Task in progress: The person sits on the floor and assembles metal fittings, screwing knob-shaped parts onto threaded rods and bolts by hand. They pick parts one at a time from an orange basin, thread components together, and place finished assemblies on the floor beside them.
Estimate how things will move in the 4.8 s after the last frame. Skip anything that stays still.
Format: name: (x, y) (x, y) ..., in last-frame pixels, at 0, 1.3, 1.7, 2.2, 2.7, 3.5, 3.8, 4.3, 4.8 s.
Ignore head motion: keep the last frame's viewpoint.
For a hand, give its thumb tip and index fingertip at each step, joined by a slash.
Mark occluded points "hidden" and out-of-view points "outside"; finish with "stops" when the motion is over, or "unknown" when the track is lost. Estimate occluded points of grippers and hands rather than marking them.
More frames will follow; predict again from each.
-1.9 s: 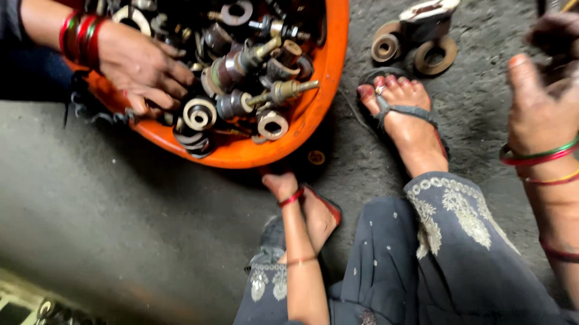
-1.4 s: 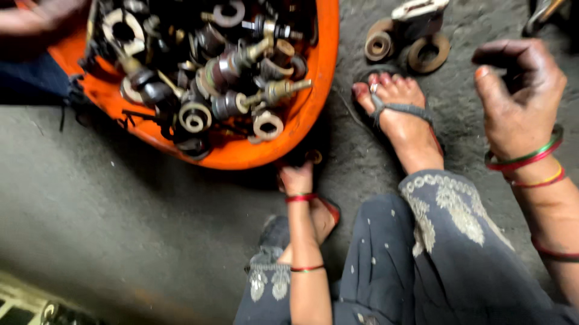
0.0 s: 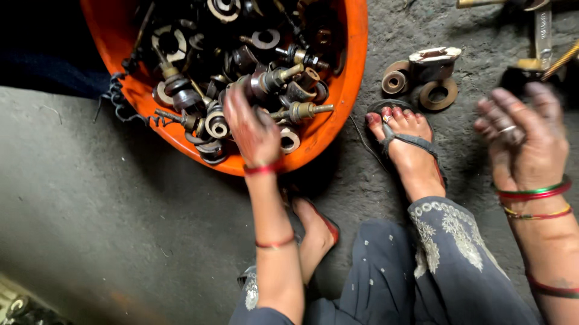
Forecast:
long brass rod with nut: (270, 80) (298, 181) (304, 187) (303, 193) (295, 196) outside outside (172, 234) (199, 230)
wide dark ceramic bushing: hidden (342, 183) (341, 183) (342, 188) (332, 188) (231, 291) outside (211, 225) (237, 247)
brown ceramic bushing with green gasket: (261, 86) (298, 180) (302, 187) (300, 192) (291, 196) (200, 279) (193, 306) (187, 187) (218, 185)
small brass washer: hidden hidden (367, 186) (364, 189) (353, 188) (249, 324) outside hidden hidden
left hand: (258, 107)/(240, 78) (257, 169)/(274, 174) (263, 174)/(276, 180) (258, 183)/(270, 191) (250, 190)/(262, 198) (135, 296)/(157, 294) outside (100, 227)/(126, 199) (139, 215)/(163, 201)
right hand: (522, 106)/(528, 85) (369, 224)/(349, 199) (383, 218)/(396, 181) (381, 207)/(387, 175) (373, 214)/(366, 190) outside/(248, 288) outside (187, 294)/(182, 227) outside/(206, 273)

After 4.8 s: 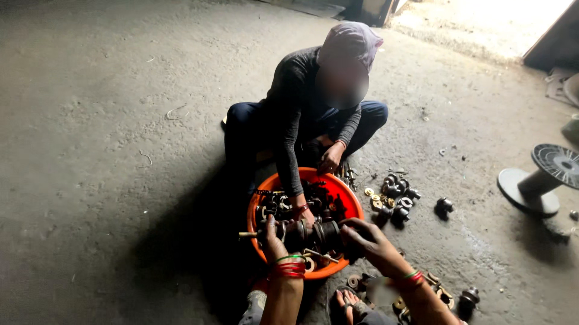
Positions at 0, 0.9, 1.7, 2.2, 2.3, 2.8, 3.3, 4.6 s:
long brass rod with nut: (291, 235) (285, 235) (300, 229) (307, 231) (307, 229) (308, 243) (329, 241) (277, 234)
wide dark ceramic bushing: (327, 235) (322, 235) (338, 232) (358, 253) (361, 247) outside hidden hidden
brown ceramic bushing with green gasket: (295, 235) (293, 231) (312, 220) (327, 227) (319, 221) (330, 235) (346, 240) (351, 275)
small brass washer: hidden (339, 232) (377, 202) hidden hidden hidden hidden hidden
left hand: (267, 215)/(274, 221) (260, 220)/(266, 225) (275, 214)/(281, 222) (297, 214)/(301, 222) (288, 214)/(295, 220) (290, 225)/(294, 231) (315, 230)/(324, 233) (255, 221)/(262, 228)
right hand: (348, 231)/(339, 221) (346, 248)/(343, 235) (381, 206)/(382, 200) (346, 272)/(338, 239) (353, 262)/(342, 235) (404, 308)/(392, 313) (381, 273)/(372, 260) (353, 283)/(350, 269)

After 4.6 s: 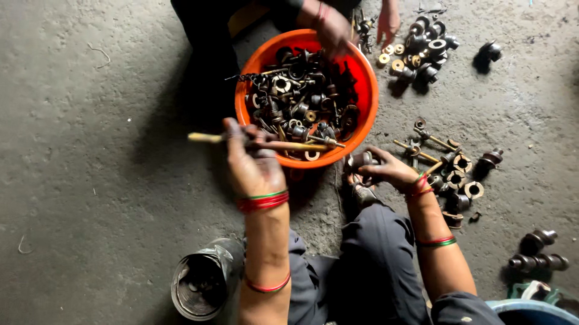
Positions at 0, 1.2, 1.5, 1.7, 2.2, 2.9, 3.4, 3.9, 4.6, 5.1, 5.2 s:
long brass rod with nut: (261, 143) (382, 128) (417, 133) (432, 135) (407, 112) stops
brown ceramic bushing with green gasket: (362, 163) (442, 190) hidden hidden hidden hidden hidden hidden hidden hidden hidden
dark threaded rod with collar: hidden hidden hidden hidden hidden (372, 146) (331, 141) (406, 139) (408, 132) stops
small dark ceramic bushing: hidden hidden hidden hidden hidden (272, 140) (313, 173) (318, 176) (394, 186) hidden hidden
left hand: (230, 128)/(243, 134) (370, 141)/(364, 129) (300, 157)/(297, 139) (292, 145)/(288, 135) (294, 159)/(305, 147) (279, 146)/(271, 133) (316, 179)/(313, 167) (321, 185)/(317, 173) (343, 182)/(349, 165) (311, 161)/(311, 147) (314, 161)/(316, 154)
right hand: (364, 167)/(361, 150) (374, 161)/(365, 156) (418, 151)/(417, 162) (420, 151)/(437, 143) (359, 163)/(358, 154) (377, 161)/(381, 155) (341, 170)/(352, 166) (405, 170)/(405, 171) (400, 179)/(393, 184) (386, 165)/(389, 158) (349, 158)/(347, 144)

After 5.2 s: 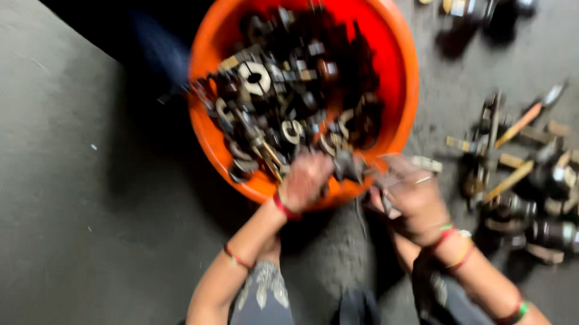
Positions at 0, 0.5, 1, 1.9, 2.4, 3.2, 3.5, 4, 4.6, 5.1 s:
tarnished brass stud: (348, 166) (357, 133) (442, 134) hidden hidden hidden hidden hidden hidden hidden
slim brass rod: (271, 160) (293, 140) hidden hidden hidden (477, 199) (467, 196) stops
dull metal threaded rod: hidden hidden hidden hidden hidden hidden (289, 158) (471, 153) (458, 141) (458, 141)
brass bolt with nut: (299, 75) (299, 75) (299, 75) (299, 75) (299, 75) (299, 75) (299, 75) (304, 81) (331, 156) (495, 188)
left hand: (326, 180)/(328, 172) (289, 157)/(292, 151) (305, 177)/(294, 152) (278, 138)/(251, 111) (299, 149)/(271, 105) (278, 150)/(280, 127) (286, 153)/(291, 137) (304, 110)/(305, 84) (299, 180)/(292, 186) (281, 154)/(265, 130)
right hand: (379, 197)/(373, 178) (356, 150)/(350, 122) (438, 171)/(440, 173) (418, 179)/(424, 165) (380, 198)/(375, 191) (518, 165)/(514, 167) (491, 168)/(503, 159) (453, 179)/(448, 185) (382, 200)/(368, 193) (517, 165)/(513, 159)

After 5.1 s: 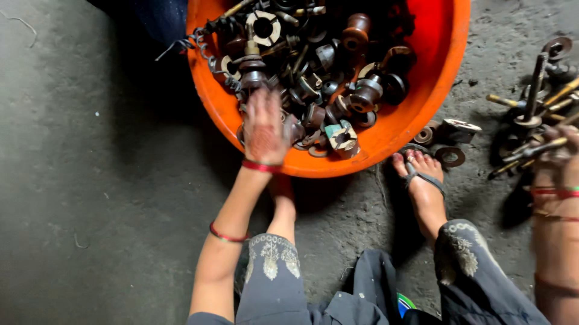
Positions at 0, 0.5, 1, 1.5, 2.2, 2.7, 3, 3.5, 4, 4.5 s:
brass bolt with nut: (538, 150) (543, 139) (548, 127) stops
long threaded rod with thick collar: (251, 47) (253, 48) (404, 139) (463, 106) hidden hidden hidden hidden hidden hidden
ribbed dark ceramic bushing: (253, 74) (257, 73) (374, 138) (311, 107) (335, 101) (427, 171) (490, 168) outside hidden hidden
dark ceramic knob: hidden hidden hidden hidden hidden hidden hidden (289, 90) (382, 155) hidden
left hand: (293, 115)/(276, 87) (262, 88)/(235, 46) (357, 142)/(384, 110) (288, 102)/(293, 93) (327, 120)/(326, 87) (406, 222)/(414, 159) (316, 111)/(305, 85) (305, 101)/(294, 80) (372, 135)/(384, 133) (330, 130)/(319, 98)
right hand: (569, 123)/(564, 117) (541, 128)/(546, 117) (417, 135)/(411, 128) (563, 114)/(531, 130) (539, 147)/(571, 131) (446, 153)/(421, 144) (509, 149)/(491, 151) outside (493, 157)/(474, 142) (552, 163)/(554, 150)

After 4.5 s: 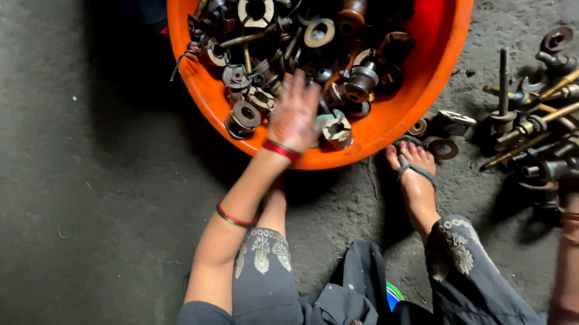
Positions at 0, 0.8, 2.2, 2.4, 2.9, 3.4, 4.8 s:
steel-tipped threaded rod: hidden (293, 47) (510, 111) stops
broken teal and white ceramic piece: (336, 129) (336, 129) (332, 129) (318, 134) (547, 161) hidden hidden
left hand: (323, 120)/(312, 85) (305, 104)/(327, 79) (335, 147)/(332, 131) (316, 122)/(313, 125) (365, 133)/(359, 99) (367, 86)/(345, 66) (331, 134)/(348, 86)
right hand: (549, 158)/(550, 144) (534, 146)/(538, 137) (551, 125)/(566, 122) (504, 128)/(526, 115) (545, 151)/(535, 142) (552, 140)/(542, 119) (384, 153)/(391, 140)

